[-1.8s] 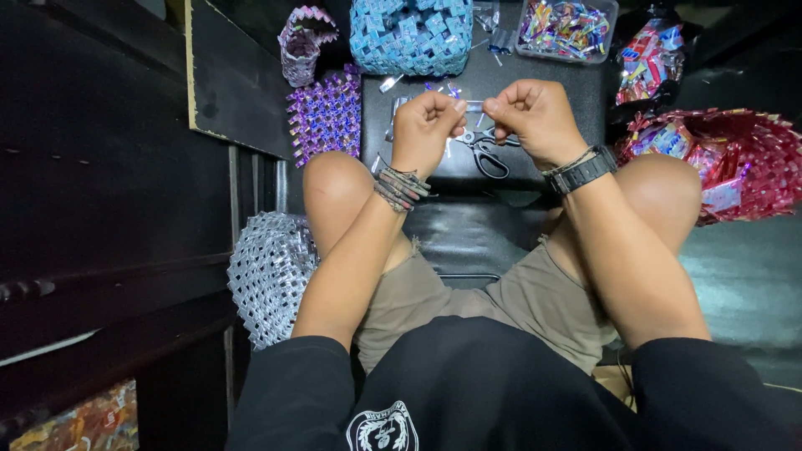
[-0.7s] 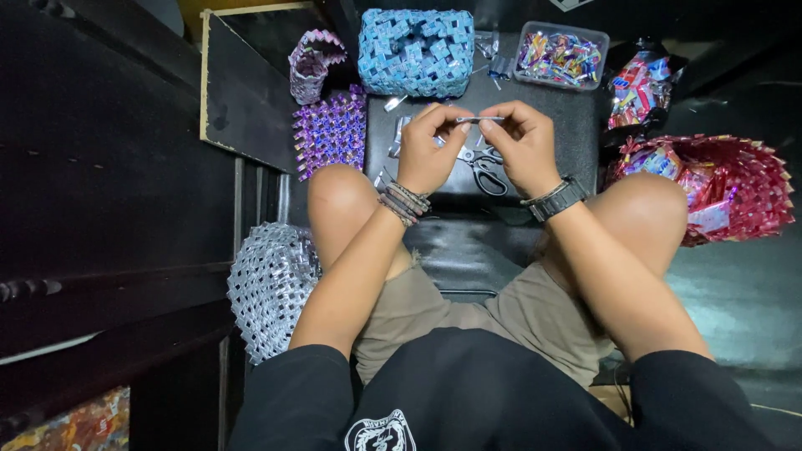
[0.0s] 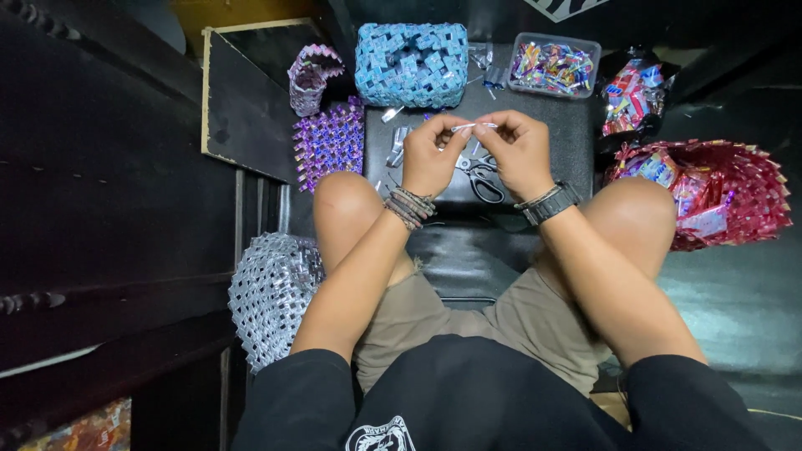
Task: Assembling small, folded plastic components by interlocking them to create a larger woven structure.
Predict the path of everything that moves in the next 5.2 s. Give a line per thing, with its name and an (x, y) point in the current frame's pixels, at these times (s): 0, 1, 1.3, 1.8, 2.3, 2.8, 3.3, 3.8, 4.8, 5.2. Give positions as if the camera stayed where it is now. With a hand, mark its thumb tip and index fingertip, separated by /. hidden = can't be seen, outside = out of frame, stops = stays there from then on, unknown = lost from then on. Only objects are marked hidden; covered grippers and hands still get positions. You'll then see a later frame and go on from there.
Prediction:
narrow folded silver wrapper strip: (474, 125) (465, 130) (459, 149) (433, 168) hidden hidden hidden hidden hidden hidden
left hand: (466, 131)/(469, 125) (357, 97)/(369, 101) (367, 104)/(380, 110) (373, 110)/(383, 119) (375, 111)/(385, 118) (378, 109)/(387, 118) (381, 108)/(389, 117) (386, 109)/(393, 119) (359, 109)/(371, 118) (357, 107)/(368, 117)
right hand: (478, 129)/(481, 121) (481, 132)/(478, 144) (466, 151)/(462, 154) (436, 180)/(445, 178) (437, 153)/(449, 146) (442, 139)/(445, 138) (460, 150)/(461, 144) (420, 186)/(424, 179) (418, 205)/(420, 170) (422, 221)/(408, 189)

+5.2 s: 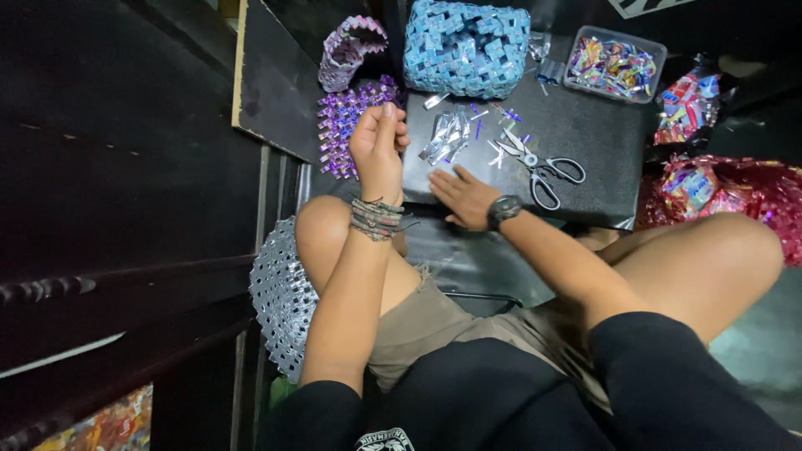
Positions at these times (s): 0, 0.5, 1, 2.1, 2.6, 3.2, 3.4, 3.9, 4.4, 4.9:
blue and silver foil wrapper piece: (550, 73) (550, 73) hidden (501, 99) (503, 117) (510, 131) (503, 133) (501, 143) stops
left hand: (388, 105)/(399, 115) (393, 104)/(402, 114) (415, 92)/(422, 104) (490, 98)/(488, 104) (497, 129)/(497, 109) (497, 149)/(494, 131) (495, 151)/(503, 116) (490, 141)/(492, 141) (491, 149)/(487, 110) (494, 142)/(492, 144)
right hand: (443, 218)/(431, 183) (499, 146)/(509, 120) (530, 92)/(536, 72) (508, 122)/(515, 92) (511, 133)/(514, 138) (517, 152)/(520, 149) (504, 160)/(511, 159) (519, 160)/(520, 157) (514, 159)/(516, 157) (510, 167)/(512, 163)

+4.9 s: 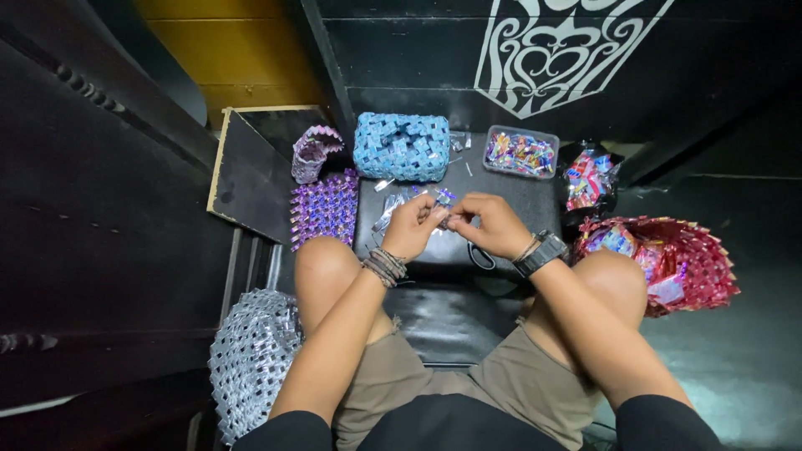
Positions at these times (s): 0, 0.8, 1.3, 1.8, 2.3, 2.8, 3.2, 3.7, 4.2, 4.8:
blue and silver foil wrapper piece: (447, 215) (450, 214) (449, 213) (450, 208) (446, 199) (446, 202) (450, 198) (448, 206) (440, 201) (451, 208)
left hand: (442, 212)/(440, 214) (454, 217)/(448, 217) (446, 213)/(447, 217) (449, 215)/(440, 204) (439, 204)/(437, 204) (444, 207)/(445, 197) (443, 207)/(431, 209) (448, 209)/(438, 207) (442, 208)/(427, 211) (450, 210)/(433, 215)
right hand: (453, 227)/(455, 224) (453, 223)/(463, 223) (454, 215)/(466, 224) (457, 218)/(461, 215) (458, 203)/(458, 195) (457, 209)/(458, 204) (459, 209)/(455, 188) (457, 209)/(450, 197) (453, 211)/(443, 202) (458, 215)/(455, 205)

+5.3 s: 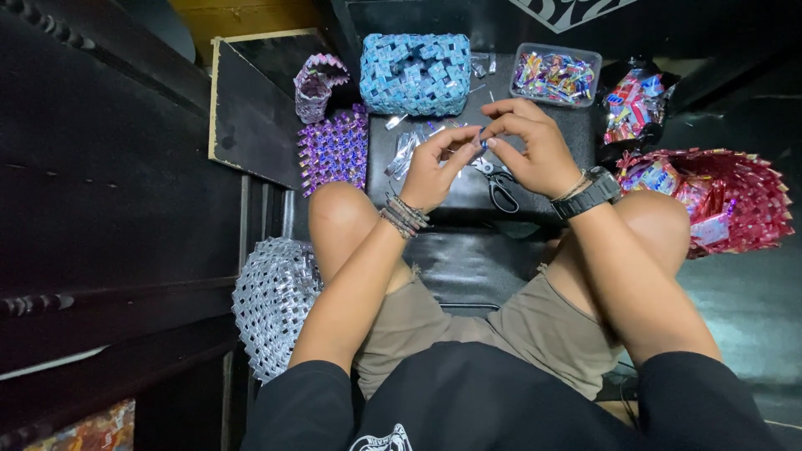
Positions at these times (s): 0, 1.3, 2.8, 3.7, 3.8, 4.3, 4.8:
blue and silver foil wrapper piece: (481, 142) (477, 133) (478, 165) (479, 157) (478, 154) (482, 125) (487, 135)
left hand: (475, 148)/(478, 131) (468, 145)/(464, 124) (467, 152)/(467, 153) (481, 173)/(470, 160) (480, 165)/(464, 161) (477, 132)/(471, 111) (474, 127)/(476, 125)
right hand: (489, 139)/(484, 139) (492, 143)/(495, 148) (491, 165)/(499, 161) (483, 166)/(501, 167) (486, 161)/(503, 166) (490, 134)/(500, 124) (504, 119)/(508, 95)

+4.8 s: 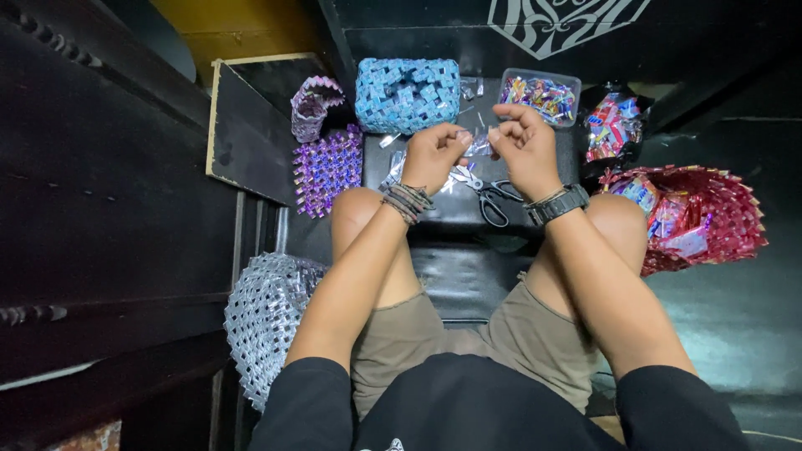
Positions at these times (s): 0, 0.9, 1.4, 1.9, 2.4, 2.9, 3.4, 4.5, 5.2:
blue and silver foil wrapper piece: (479, 147) (471, 146) (470, 155) (473, 153) (472, 155) (471, 163) (477, 156) stops
left hand: (467, 139)/(468, 137) (460, 141)/(464, 131) (466, 157)/(462, 150) (463, 150)/(462, 144) (456, 147)/(462, 140) (459, 153)/(466, 151) (463, 156)/(465, 150) (463, 158)/(464, 155) (456, 147)/(467, 151)
right hand: (495, 132)/(498, 109) (486, 141)/(478, 128) (480, 151)/(473, 137) (487, 146)/(479, 133) (491, 146)/(482, 139) (489, 159)/(478, 156) (491, 140)/(482, 146) (472, 156)/(477, 153) (480, 144)/(484, 157)

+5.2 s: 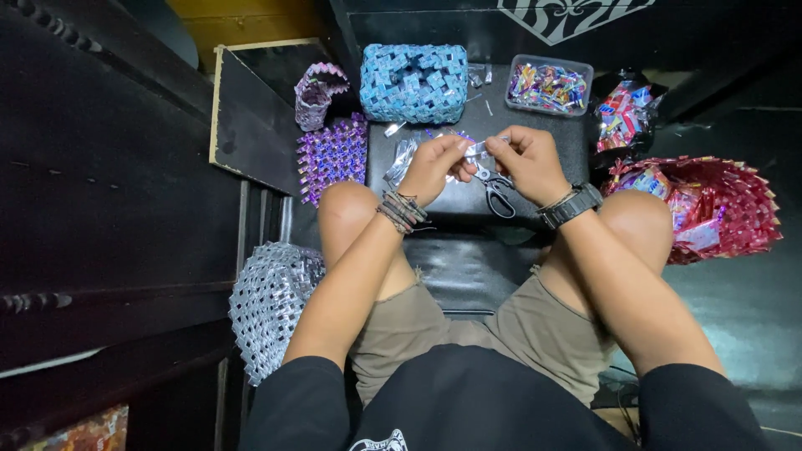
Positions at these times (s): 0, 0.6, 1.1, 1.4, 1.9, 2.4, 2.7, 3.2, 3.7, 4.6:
blue and silver foil wrapper piece: (480, 148) (481, 145) (474, 144) (475, 143) (483, 140) (473, 136) (470, 138) (477, 136) stops
left hand: (464, 143)/(474, 147) (472, 145)/(476, 153) (459, 134)/(466, 149) (463, 133)/(471, 145) (476, 142)/(476, 143) (460, 134)/(474, 128) (453, 131)/(472, 130) (467, 134)/(468, 133) (463, 135)/(468, 130) (462, 127)/(469, 129)
right hand: (488, 140)/(492, 154) (496, 130)/(494, 161) (489, 135)/(487, 153) (490, 133)/(487, 152) (502, 125)/(491, 147) (486, 127)/(488, 140) (485, 129)/(484, 142) (492, 125)/(486, 136) (506, 116)/(489, 126) (487, 121)/(484, 126)

